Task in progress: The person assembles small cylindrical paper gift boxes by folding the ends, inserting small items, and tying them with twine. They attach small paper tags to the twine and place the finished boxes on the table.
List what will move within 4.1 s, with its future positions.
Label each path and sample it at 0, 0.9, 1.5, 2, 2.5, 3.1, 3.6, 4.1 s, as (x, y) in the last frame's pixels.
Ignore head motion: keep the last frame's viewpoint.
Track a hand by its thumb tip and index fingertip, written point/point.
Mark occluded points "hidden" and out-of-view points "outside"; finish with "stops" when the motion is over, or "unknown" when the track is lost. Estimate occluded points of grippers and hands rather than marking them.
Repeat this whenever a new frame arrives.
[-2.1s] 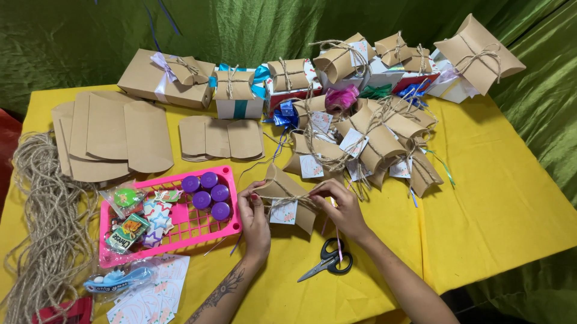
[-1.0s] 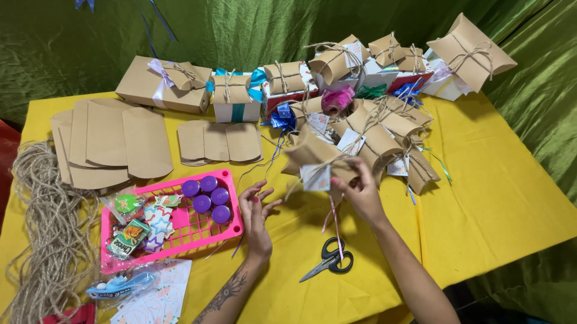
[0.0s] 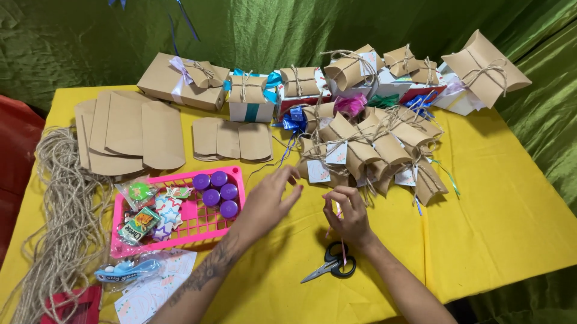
small kraft pillow box: (255, 141) (299, 172) (326, 201) (327, 194) (316, 208) (316, 202) (313, 202) (306, 205)
left hand: (300, 187)/(297, 180) (290, 189)/(287, 170) (316, 222)/(319, 204) (308, 208)/(295, 182) (293, 197)/(291, 197) (307, 215)/(312, 186) (316, 218)/(313, 187) (315, 226)/(307, 188)
right hand: (328, 199)/(324, 195) (308, 210)/(315, 183) (312, 219)/(324, 178) (321, 206)/(328, 177) (305, 221)/(323, 199) (309, 224)/(325, 190) (311, 218)/(330, 192) (307, 222)/(321, 202)

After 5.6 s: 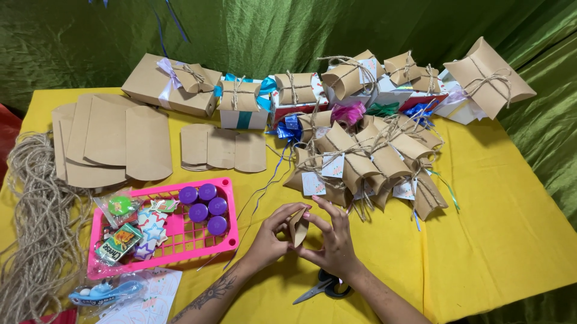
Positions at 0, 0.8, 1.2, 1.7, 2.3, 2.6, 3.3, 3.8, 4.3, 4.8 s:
small kraft pillow box: (298, 227) (299, 220) (313, 206) (303, 214) (307, 196) (304, 199) (316, 219) (299, 216) (294, 213) (293, 210)
small green and white wrapped treat: (164, 205) (164, 205) (164, 205) (164, 205) (164, 205) (164, 205) (164, 205) (164, 205) (162, 206) (187, 232)
left hand: (301, 239)/(308, 207) (301, 237)/(300, 200) (302, 227)/(298, 199) (300, 223)/(298, 206) (300, 223)/(281, 182) (288, 212)/(297, 203) (312, 243)/(302, 193) (307, 240)/(300, 195) (305, 233)/(293, 192) (306, 229)/(293, 191)
right hand: (293, 244)/(307, 214) (296, 238)/(307, 201) (319, 216)/(320, 198) (310, 222)/(308, 206) (306, 225)/(310, 220) (313, 223)/(307, 221) (300, 241)/(315, 198) (290, 256)/(313, 233) (177, 237)/(172, 228) (186, 255)/(186, 250)

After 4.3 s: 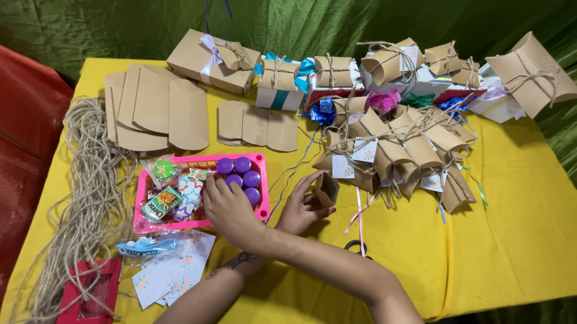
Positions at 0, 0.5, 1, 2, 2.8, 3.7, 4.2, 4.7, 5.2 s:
small kraft pillow box: (325, 192) (324, 189) (326, 187) (325, 193) (332, 199) (332, 202) (331, 199) (338, 206) (333, 202)
small green and white wrapped treat: (201, 175) (228, 198) (345, 201) hidden hidden hidden hidden hidden hidden
left hand: (335, 211)/(325, 171) (335, 208)/(325, 171) (337, 210)/(321, 168) (329, 211)/(323, 174) (336, 214)/(330, 178) (339, 219)/(327, 179) (337, 216)/(330, 178) (341, 225)/(337, 185) (337, 221)/(326, 180)
right hand: (215, 204)/(210, 195) (228, 217)/(227, 213) (355, 199)/(347, 188) (348, 188)/(349, 171) (330, 198)/(333, 188) (342, 216)/(329, 180) (335, 215)/(333, 174) (347, 192)/(323, 173) (339, 219)/(322, 178)

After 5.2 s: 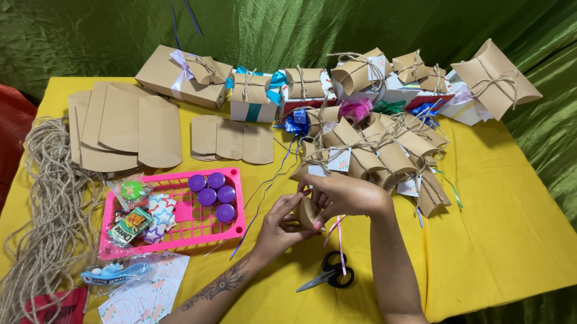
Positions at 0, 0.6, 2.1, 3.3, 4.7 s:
length of jute twine: hidden hidden (53, 220) (331, 230) (324, 265)
left hand: (314, 232)/(301, 191) (303, 232)/(309, 193) (70, 244)/(64, 226) (120, 274)/(130, 250) unknown
right hand: (312, 230)/(295, 189) (374, 185)/(366, 168) (476, 224)/(477, 217) outside (500, 185)/(461, 188)

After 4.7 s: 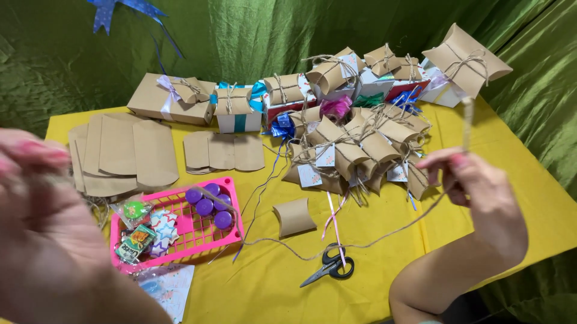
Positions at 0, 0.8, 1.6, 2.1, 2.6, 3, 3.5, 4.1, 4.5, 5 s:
small kraft pillow box: (294, 218) (294, 218) hidden hidden (283, 250) (286, 233) (288, 227) stops
length of jute twine: (311, 257) (322, 223) (275, 244) (278, 245) (304, 217) (349, 178) (337, 181) (303, 204) (298, 189) (292, 184)
right hand: (459, 159)/(427, 168) (356, 172)/(348, 179) (293, 218)/(285, 218) (298, 223)/(289, 204) (296, 261)/(280, 231) (296, 246)/(287, 218) (304, 234)/(304, 208) (317, 193)/(333, 142) (309, 203)/(301, 191) (346, 166)/(330, 162)

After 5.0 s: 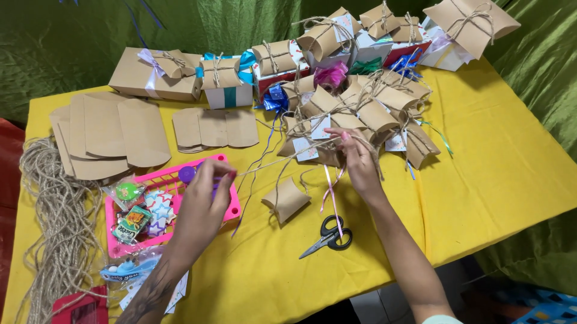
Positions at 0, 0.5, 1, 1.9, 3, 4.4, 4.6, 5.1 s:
small kraft pillow box: (286, 200) (286, 200) (284, 198) (295, 194) (295, 197) (289, 197) (291, 197) (296, 192)
length of jute twine: (288, 157) (282, 200) (281, 197) (297, 190) (297, 196) (288, 191) (292, 195) (297, 191)
left hand: (231, 176)/(232, 175) (122, 249)/(112, 239) (236, 235)/(258, 195) (290, 213)/(284, 188) (263, 205)/(266, 201) (258, 187)/(261, 191) (260, 189)/(262, 192) (264, 189)/(267, 192)
right hand: (343, 136)/(327, 132) (379, 163)/(386, 160) (288, 220)/(295, 212) (302, 199)/(298, 175) (322, 195)/(320, 193) (311, 195)/(317, 194) (315, 205)/(320, 204) (321, 198)/(330, 199)

